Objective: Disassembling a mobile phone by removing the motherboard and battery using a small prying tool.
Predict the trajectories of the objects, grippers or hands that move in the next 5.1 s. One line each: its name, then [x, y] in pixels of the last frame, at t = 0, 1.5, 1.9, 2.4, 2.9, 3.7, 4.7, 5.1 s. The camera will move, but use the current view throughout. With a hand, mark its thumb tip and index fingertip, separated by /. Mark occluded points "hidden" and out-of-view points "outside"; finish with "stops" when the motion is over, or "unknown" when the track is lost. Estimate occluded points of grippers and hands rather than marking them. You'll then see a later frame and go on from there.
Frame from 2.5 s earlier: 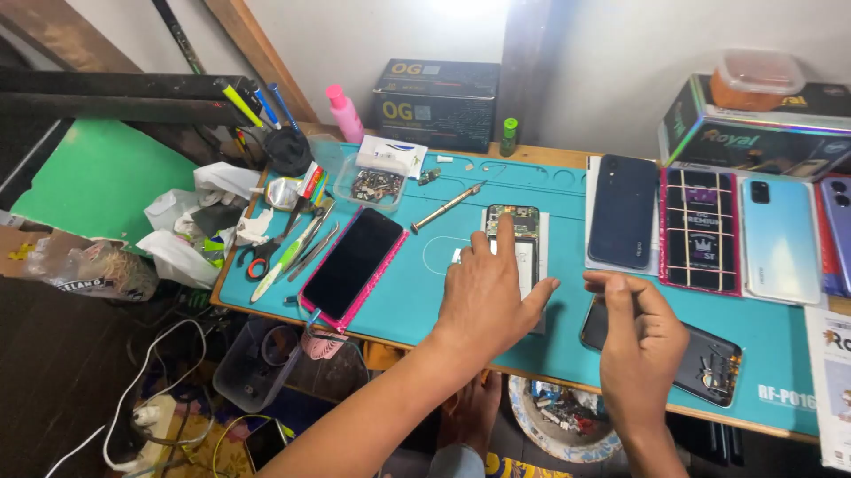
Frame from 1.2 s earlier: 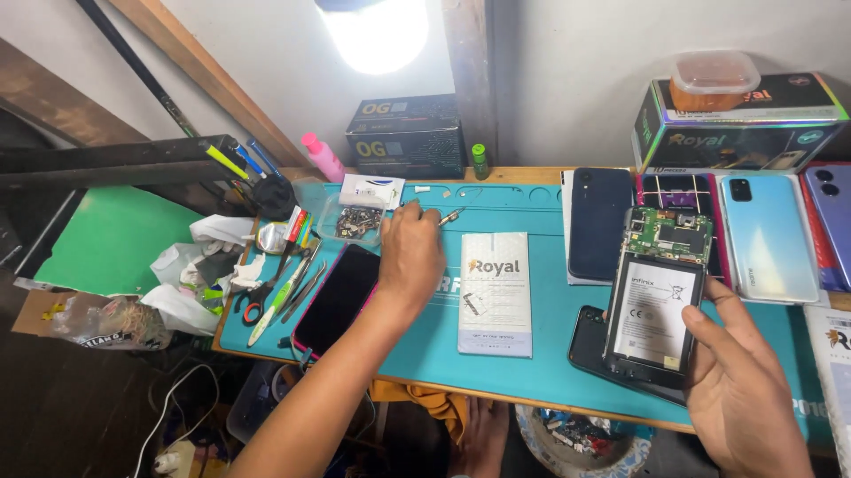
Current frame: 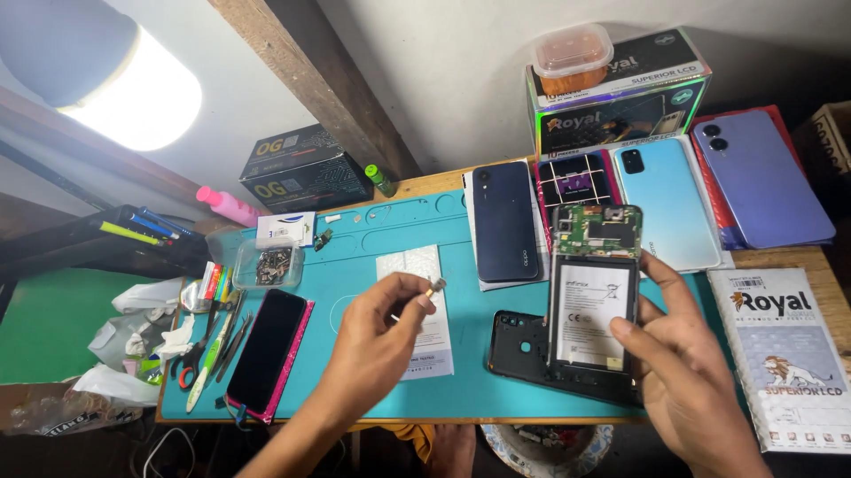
opened Infinix phone with exposed battery and motherboard: [593, 295] [637, 278] [639, 275] [634, 280] stops
slim metal precision screwdriver: [423, 297] [394, 207] [393, 207] [429, 197] [430, 194] [431, 206] [430, 211] [435, 212]
left hand: [424, 295]/[437, 307] [413, 209]/[409, 217] [410, 211]/[404, 219] [446, 200]/[446, 200] [443, 197]/[444, 213] [439, 190]/[451, 198] [435, 192]/[444, 206] [442, 200]/[447, 212]
right hand: [623, 323]/[633, 362] [669, 304]/[682, 236] [670, 302]/[686, 232] [664, 308]/[680, 238] [671, 310]/[684, 239] [668, 311]/[681, 241] stops

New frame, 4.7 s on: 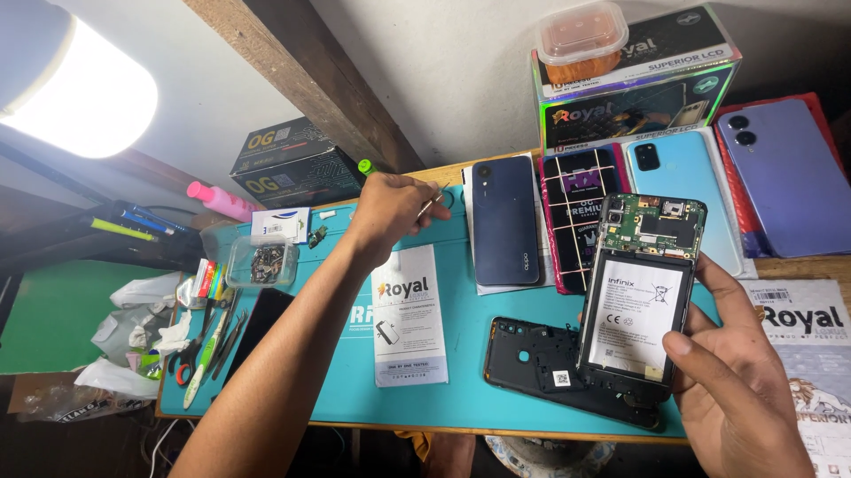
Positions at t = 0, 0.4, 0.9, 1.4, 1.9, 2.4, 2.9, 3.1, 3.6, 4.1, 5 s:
opened Infinix phone with exposed battery and motherboard: [641, 295] [642, 294] [645, 294] [652, 288] [761, 289] [842, 289] [828, 286] [825, 287] [825, 286] [822, 284] [478, 352]
slim metal precision screwdriver: [425, 210] [432, 211] [427, 208] [423, 202] [531, 342] [666, 389] [722, 383] [704, 398] [685, 409] [680, 411] outside
left hand: [433, 189]/[442, 203] [439, 197]/[445, 210] [435, 187]/[439, 202] [442, 197]/[433, 217] [519, 339]/[530, 318] [651, 407]/[635, 359] [602, 378]/[616, 362] [604, 396]/[613, 383] [602, 410]/[614, 391] [601, 412]/[613, 396] [406, 387]/[412, 369]
right hand: [678, 333]/[695, 250] [677, 333]/[692, 248] [682, 330]/[698, 249] [689, 327]/[709, 248] [816, 335]/[827, 249] outside outside outside outside outside [500, 369]/[533, 274]

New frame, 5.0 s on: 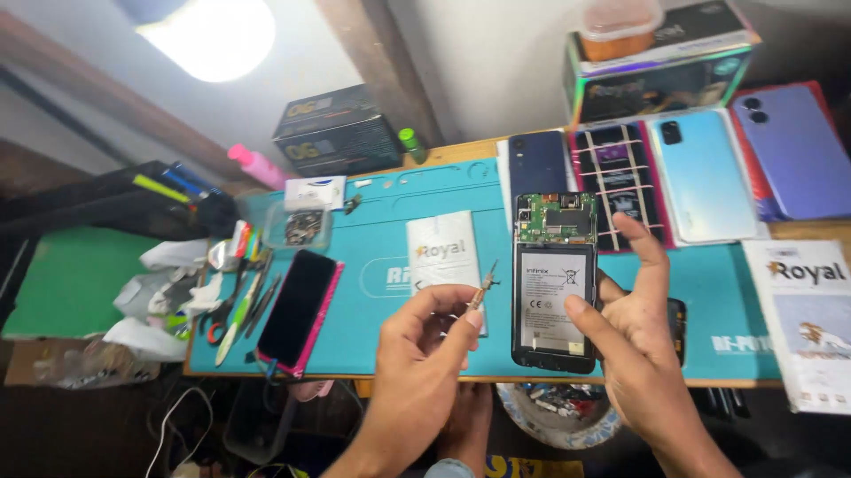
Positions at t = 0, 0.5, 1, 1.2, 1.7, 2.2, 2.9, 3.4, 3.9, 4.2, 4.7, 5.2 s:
opened Infinix phone with exposed battery and motherboard: [555, 283] [524, 301] [531, 300] [495, 284] [480, 273] [470, 271] stops
slim metal precision screwdriver: [475, 303] [486, 318] [419, 278] [406, 269] [399, 279] stops
black-screen smartphone: [296, 308] [296, 308] [296, 308] [296, 308] [296, 308] [315, 284] [301, 278] [311, 279] [310, 282] [301, 292] [301, 290] [323, 287]
left hand: [479, 315]/[483, 301] [471, 333]/[477, 313] [412, 291]/[417, 277] [397, 279]/[398, 265] [388, 283]/[379, 267] [318, 314]/[280, 283] [302, 318]/[268, 278] [235, 356]/[236, 342] [239, 357]/[233, 340] [294, 343]/[241, 299] [297, 336]/[258, 301] [318, 335]/[283, 291]
right hand: [576, 296]/[611, 215] [525, 316]/[515, 297] [530, 309]/[561, 229] [483, 300]/[510, 232] [453, 292]/[496, 226] [444, 293]/[472, 228] [291, 310]/[346, 248] [308, 296]/[313, 304] [300, 305]/[301, 277] [298, 309]/[314, 302] [297, 308]/[311, 295] [302, 328]/[344, 277]

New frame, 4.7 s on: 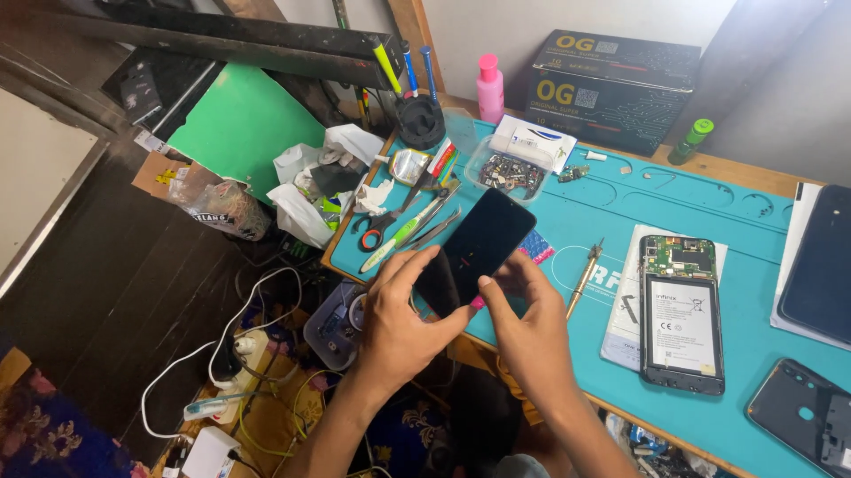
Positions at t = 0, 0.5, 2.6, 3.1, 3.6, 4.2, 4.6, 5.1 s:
opened Infinix phone with exposed battery and motherboard: [682, 313] [682, 313] [682, 313] [682, 313] [672, 315] [685, 312] [797, 351] [842, 407]
slim metal precision screwdriver: [581, 284] [581, 284] [581, 284] [581, 284] [587, 295] [579, 284] [721, 342] [737, 401]
black-screen smartphone: [475, 252] [496, 258] [484, 259] stops
left hand: [470, 304]/[438, 249] [482, 309]/[459, 246] unknown
right hand: [484, 276]/[491, 265] [486, 301]/[532, 259] outside outside [643, 329]/[731, 277] [666, 333]/[732, 270] [794, 359]/[808, 309] outside

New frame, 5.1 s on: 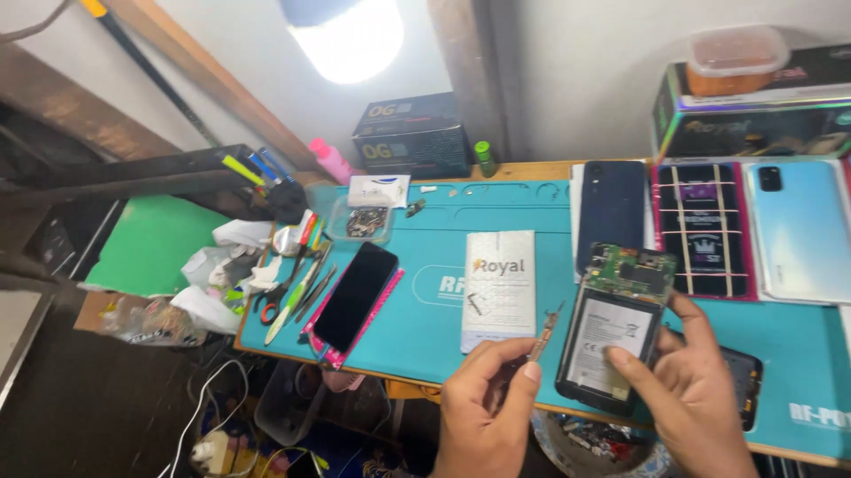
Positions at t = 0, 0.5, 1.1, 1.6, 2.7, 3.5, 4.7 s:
opened Infinix phone with exposed battery and motherboard: [616, 329] [615, 338] [616, 339] [616, 339] [631, 334] [688, 292] [689, 307]
slim metal precision screwdriver: [536, 351] [551, 369] [583, 374] [582, 378] [601, 383] [574, 390] [590, 374]
left hand: [533, 365]/[541, 345] [551, 377]/[556, 363] [570, 384]/[581, 366] [578, 385]/[586, 368] [586, 395]/[598, 378] [578, 394]/[583, 380] [587, 393]/[588, 363]
right hand: [618, 351]/[666, 281] [613, 360]/[602, 356] [616, 359]/[604, 358] [625, 359]/[609, 360] [637, 359]/[624, 356] [658, 362]/[726, 269] [623, 376]/[745, 320]

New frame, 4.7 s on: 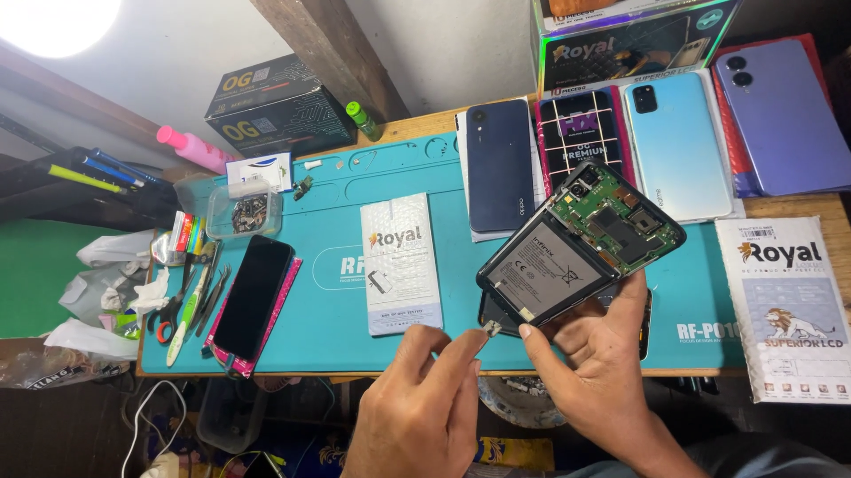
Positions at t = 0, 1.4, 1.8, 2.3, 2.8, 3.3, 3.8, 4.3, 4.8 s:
opened Infinix phone with exposed battery and motherboard: [580, 248] [579, 246] [575, 249] [539, 285] [526, 290] [534, 283] [538, 280] [560, 237] [572, 225]
slim metal precision screwdriver: [476, 343] [478, 341] [478, 344] [450, 365] [468, 357] [459, 361] [463, 365] [482, 282] [490, 283]
left hand: [478, 362]/[478, 329] [494, 351]/[470, 351] [488, 354]/[475, 352] [473, 357]/[472, 339] [472, 351]/[478, 337] [478, 356]/[479, 343] [482, 362]/[484, 355] [505, 281]/[511, 281] [513, 276]/[518, 264]
right hand: [526, 330]/[633, 251] [527, 329]/[632, 251] [525, 327]/[616, 246] [547, 326]/[608, 217] [520, 332]/[514, 330] [525, 324]/[519, 324] [528, 324]/[523, 320] [552, 256]/[542, 255] [560, 253]/[546, 251]

